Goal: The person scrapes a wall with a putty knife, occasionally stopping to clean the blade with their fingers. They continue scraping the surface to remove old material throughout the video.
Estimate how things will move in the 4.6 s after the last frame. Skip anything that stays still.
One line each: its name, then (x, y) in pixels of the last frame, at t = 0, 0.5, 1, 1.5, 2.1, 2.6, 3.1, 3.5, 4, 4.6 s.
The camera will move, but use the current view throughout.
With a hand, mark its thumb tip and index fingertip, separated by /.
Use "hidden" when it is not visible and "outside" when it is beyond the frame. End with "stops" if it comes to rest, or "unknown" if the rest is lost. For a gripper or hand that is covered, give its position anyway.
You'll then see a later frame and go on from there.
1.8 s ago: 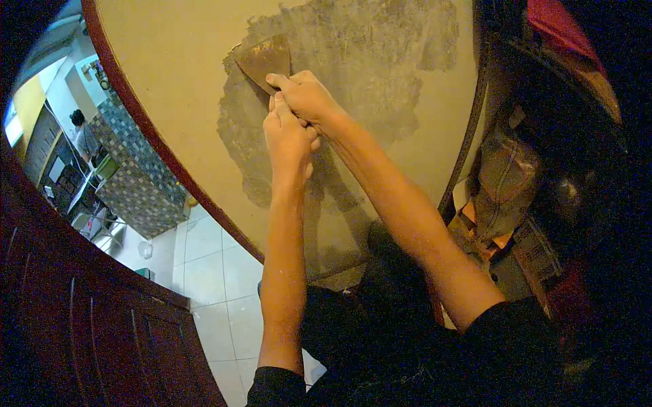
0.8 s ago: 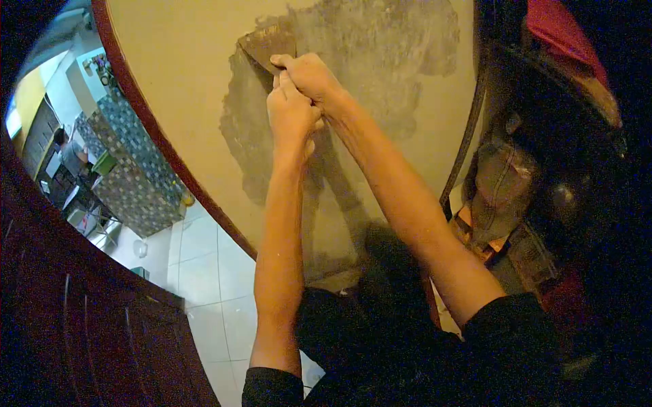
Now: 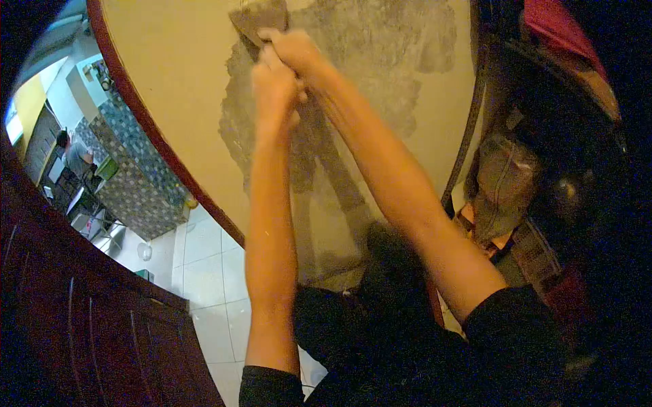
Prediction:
metal putty knife: (261, 23) (256, 59) (242, 29) (255, 50) (256, 36) (258, 55) (258, 42) (256, 32) (251, 57) (224, 27)
left hand: (271, 47)/(291, 60) (270, 96)/(289, 102) (248, 62)/(274, 74) (263, 84)/(282, 94) (260, 68)/(282, 85) (266, 85)/(288, 105) (271, 66)/(291, 86) (265, 59)/(287, 77) (262, 95)/(279, 119) (231, 56)/(258, 72)
right hand: (262, 37)/(264, 45) (260, 73)/(270, 93) (246, 46)/(243, 46) (256, 67)/(265, 83) (259, 46)/(268, 70) (263, 68)/(268, 89) (263, 56)/(265, 75) (258, 43)/(262, 67) (251, 71)/(258, 94) (230, 40)/(233, 57)

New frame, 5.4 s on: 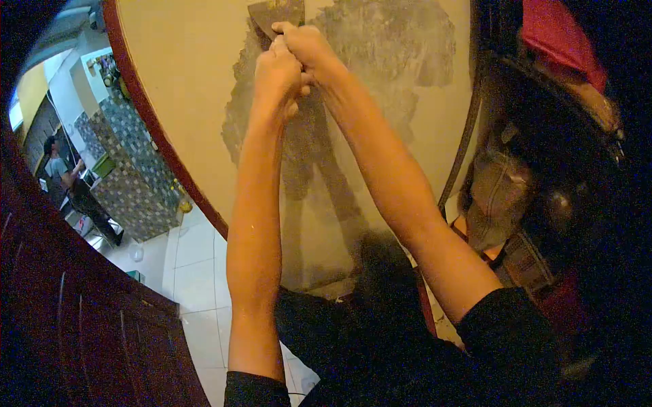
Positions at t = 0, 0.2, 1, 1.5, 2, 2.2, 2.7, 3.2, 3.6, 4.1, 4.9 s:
metal putty knife: (277, 17) (293, 58) (293, 46) (294, 23) (297, 32) (302, 44) (298, 45) (288, 67) (278, 50) (274, 38) (282, 41)
left hand: (280, 40)/(300, 56) (297, 86)/(316, 101) (299, 71)/(315, 92) (299, 47)/(314, 67) (304, 56)/(318, 78) (303, 68)/(326, 88) (306, 69)/(322, 94) (298, 94)/(315, 119) (282, 77)/(297, 101) (273, 60)/(294, 84) (285, 76)/(305, 94)
right hand: (273, 28)/(273, 43) (293, 73)/(295, 87) (291, 63)/(298, 81) (295, 35)/(296, 56) (293, 41)/(298, 60) (298, 52)/(301, 79) (293, 52)/(295, 76) (286, 76)/(293, 99) (276, 64)/(277, 88) (269, 46)/(267, 74) (283, 53)/(282, 79)

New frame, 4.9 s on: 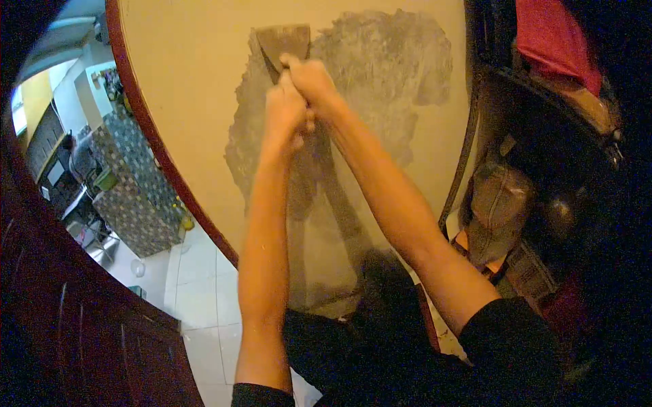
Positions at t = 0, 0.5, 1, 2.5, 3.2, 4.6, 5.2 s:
metal putty knife: (285, 49) (289, 52) (284, 40) (315, 277) (328, 263) (316, 118) (282, 108)
left hand: (289, 77)/(307, 93) (301, 73)/(316, 93) (291, 59)/(308, 79) (302, 271)/(297, 273) (274, 283)/(280, 284) (248, 139)/(217, 125) (216, 144)/(190, 120)
right hand: (286, 59)/(286, 82) (290, 60)/(292, 76) (281, 50)/(286, 71) (316, 282)/(325, 297) (338, 284)/(339, 286) (335, 162)/(325, 132) (304, 149)/(293, 120)

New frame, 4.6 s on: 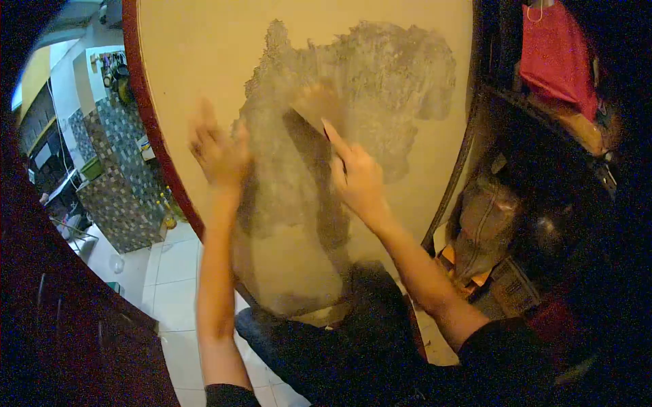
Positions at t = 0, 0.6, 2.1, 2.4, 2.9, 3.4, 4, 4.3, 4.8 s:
metal putty knife: (321, 109) (289, 89) (279, 48) (300, 85) (294, 85) (293, 86) (291, 86) (292, 89) (281, 73)
left hand: (243, 124)/(211, 105) (207, 125)/(182, 93) (204, 122)/(178, 88) stops
right hand: (336, 159)/(330, 124) (308, 139)/(299, 105) (296, 101)/(292, 67) (313, 139)/(308, 105) (307, 138)/(309, 103) (306, 140)/(307, 103) (307, 142)/(306, 105) (305, 147)/(304, 109) (292, 126)/(291, 87)

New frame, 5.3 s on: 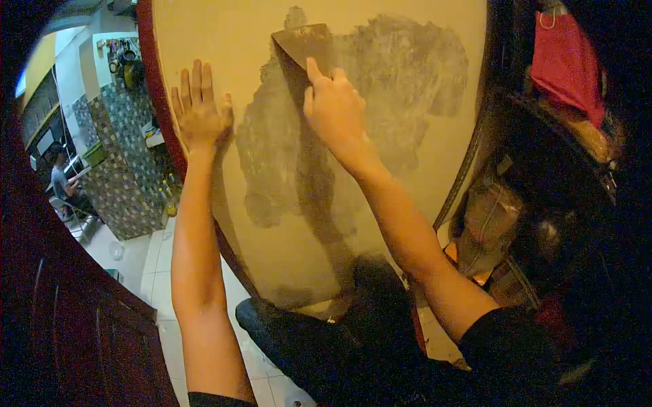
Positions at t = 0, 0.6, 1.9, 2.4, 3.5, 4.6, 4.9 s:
metal putty knife: (307, 50) (307, 42) (314, 44) (324, 38) (326, 36) (330, 26) (338, 33)
right hand: (313, 91)/(314, 64) (312, 80)/(315, 54) (320, 76)/(321, 52) (333, 68)/(330, 48) (334, 62)/(332, 45) (336, 55)/(334, 39) (347, 63)/(342, 45)

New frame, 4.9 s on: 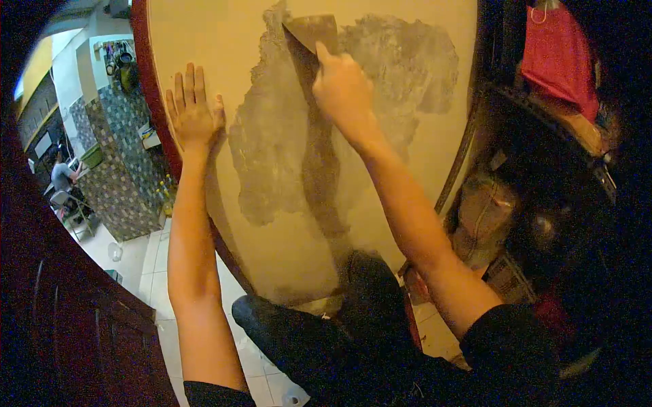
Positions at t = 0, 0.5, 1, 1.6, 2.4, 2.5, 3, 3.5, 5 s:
metal putty knife: (316, 37) (319, 44) (321, 247) (312, 265) (310, 267) (310, 267) (308, 268) (308, 270) (318, 269)
left hand: (216, 94)/(200, 66) (219, 94)/(201, 66) (220, 106)/(198, 78) (287, 265)/(287, 262) (289, 268)/(296, 272) (287, 267)/(293, 271) (286, 268)/(291, 271) (281, 271)/(283, 273) (307, 270)/(306, 279)
right hand: (325, 69)/(322, 49) (326, 78)/(325, 56) (334, 266)/(337, 245) (329, 279)/(329, 265) (328, 281)/(328, 267) (328, 281)/(327, 266) (327, 282)/(326, 268) (325, 285)/(325, 271) (332, 283)/(333, 276)

